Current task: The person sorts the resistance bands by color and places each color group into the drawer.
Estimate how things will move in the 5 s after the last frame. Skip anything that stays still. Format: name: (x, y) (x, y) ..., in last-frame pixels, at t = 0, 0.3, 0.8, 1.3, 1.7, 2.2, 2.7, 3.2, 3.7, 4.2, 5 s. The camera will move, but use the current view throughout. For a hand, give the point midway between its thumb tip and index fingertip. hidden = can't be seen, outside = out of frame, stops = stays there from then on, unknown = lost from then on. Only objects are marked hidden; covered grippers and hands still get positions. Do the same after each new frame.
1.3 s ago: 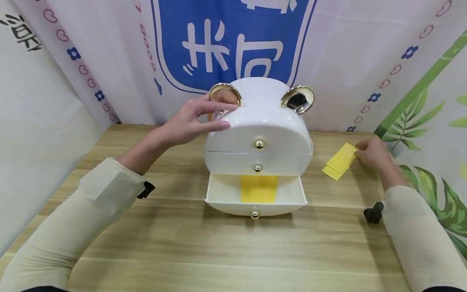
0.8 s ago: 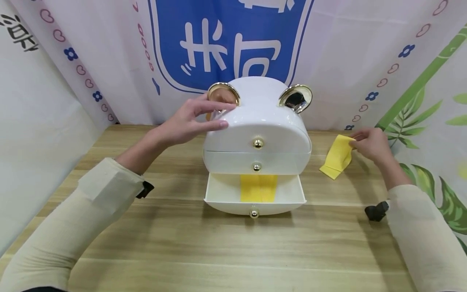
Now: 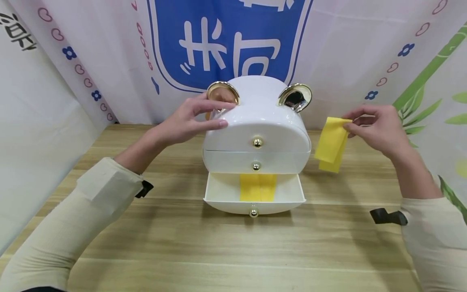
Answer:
yellow resistance band: (332, 143) (330, 143) (328, 147) (305, 163) (267, 172) (254, 189) (257, 177) (255, 186) (256, 188) (254, 184) (254, 184)
white drawer with gold knob: (254, 199) (254, 199) (254, 199) (254, 199) (254, 199) (254, 199) (254, 199) (254, 199) (254, 199) (254, 199) (254, 186)
right hand: (337, 123) (334, 121) (334, 126) (314, 142) (274, 156) (254, 171) (258, 164) (254, 178) (265, 182) (247, 220) (243, 198)

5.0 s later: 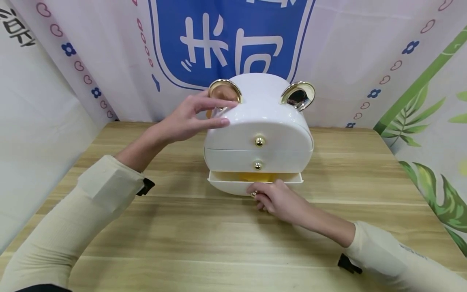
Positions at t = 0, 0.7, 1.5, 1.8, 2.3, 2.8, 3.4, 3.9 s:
left hand: (225, 114) (225, 114) (224, 110) (223, 109) (223, 107) (213, 94) (218, 88) (218, 85)
right hand: (245, 197) (244, 193) (245, 190) (246, 190) stops

